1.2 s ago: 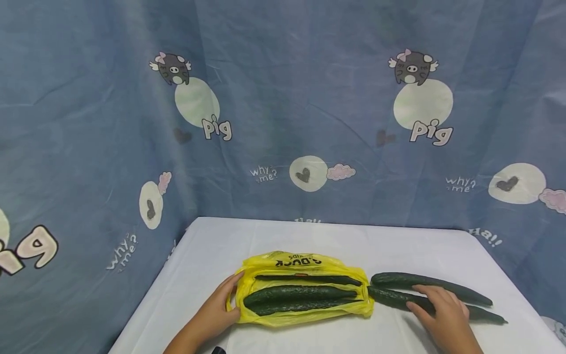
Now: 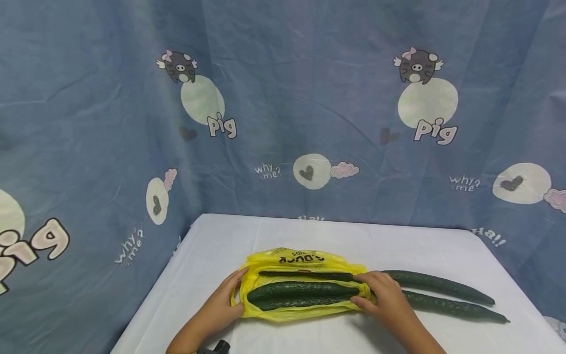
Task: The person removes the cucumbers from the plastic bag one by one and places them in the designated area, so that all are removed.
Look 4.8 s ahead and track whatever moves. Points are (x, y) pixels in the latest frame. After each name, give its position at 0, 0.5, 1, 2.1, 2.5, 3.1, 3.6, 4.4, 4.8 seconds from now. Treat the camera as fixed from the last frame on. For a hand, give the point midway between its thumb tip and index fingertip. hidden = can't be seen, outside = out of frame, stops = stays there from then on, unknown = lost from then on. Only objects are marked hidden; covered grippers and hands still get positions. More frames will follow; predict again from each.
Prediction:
right hand: (343, 287) (322, 288) (308, 291) (293, 289) (285, 291) (279, 297) (278, 305) (278, 312) (279, 313)

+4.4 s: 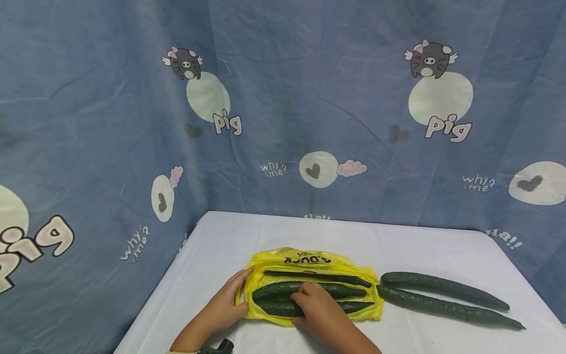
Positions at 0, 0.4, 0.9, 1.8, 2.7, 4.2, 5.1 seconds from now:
dark green cucumber: (312, 309) (313, 307) (312, 307) (313, 302) (313, 295) (344, 298) (379, 310)
right hand: (283, 312) (283, 313) (282, 312) (283, 310) (284, 301) (313, 298) (345, 305)

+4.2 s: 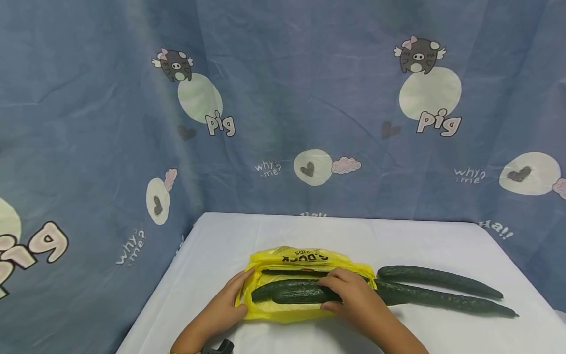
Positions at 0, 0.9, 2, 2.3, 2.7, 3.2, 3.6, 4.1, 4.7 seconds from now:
dark green cucumber: (334, 293) (372, 303) (414, 306) (420, 306) (426, 309) (432, 308) (438, 310) (447, 311) (456, 311)
right hand: (310, 295) (342, 300) (378, 302) (385, 301) (391, 305) (397, 306) (401, 308) (410, 309) (418, 308)

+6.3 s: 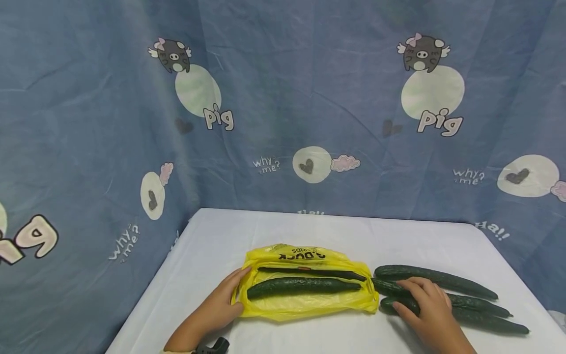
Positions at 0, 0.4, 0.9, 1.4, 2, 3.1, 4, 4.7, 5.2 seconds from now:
right hand: (383, 293) (363, 295) (340, 291) (318, 289) (299, 286) (290, 285) (293, 285) (293, 281) (294, 279)

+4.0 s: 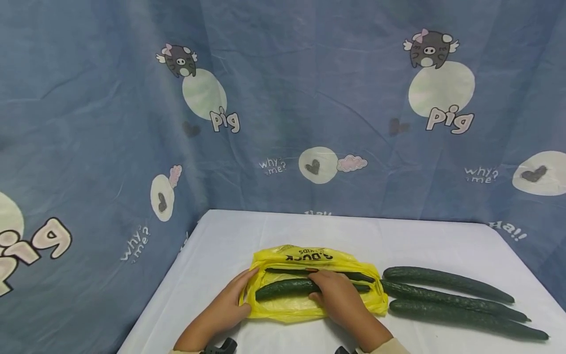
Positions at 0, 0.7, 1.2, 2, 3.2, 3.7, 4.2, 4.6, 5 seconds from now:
dark green cucumber: (311, 286) (310, 283) (312, 281) (319, 281) (355, 292) (360, 296) (370, 302) (384, 308) (391, 315)
right hand: (300, 286) (300, 282) (300, 280) (307, 280) (340, 292) (346, 296) (356, 304) (367, 311) (375, 317)

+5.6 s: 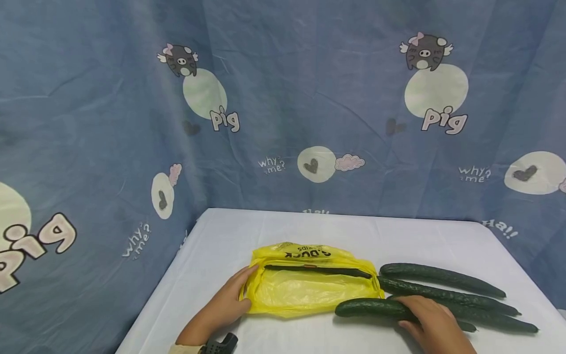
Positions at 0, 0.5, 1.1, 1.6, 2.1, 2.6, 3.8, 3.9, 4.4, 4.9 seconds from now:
dark green cucumber: (404, 310) (422, 310) (439, 311) (451, 311) (450, 319) (450, 326) stops
right hand: (385, 311) (403, 312) (419, 313) (432, 314) (434, 322) (434, 329) (411, 310) (404, 309) (377, 296) (342, 288)

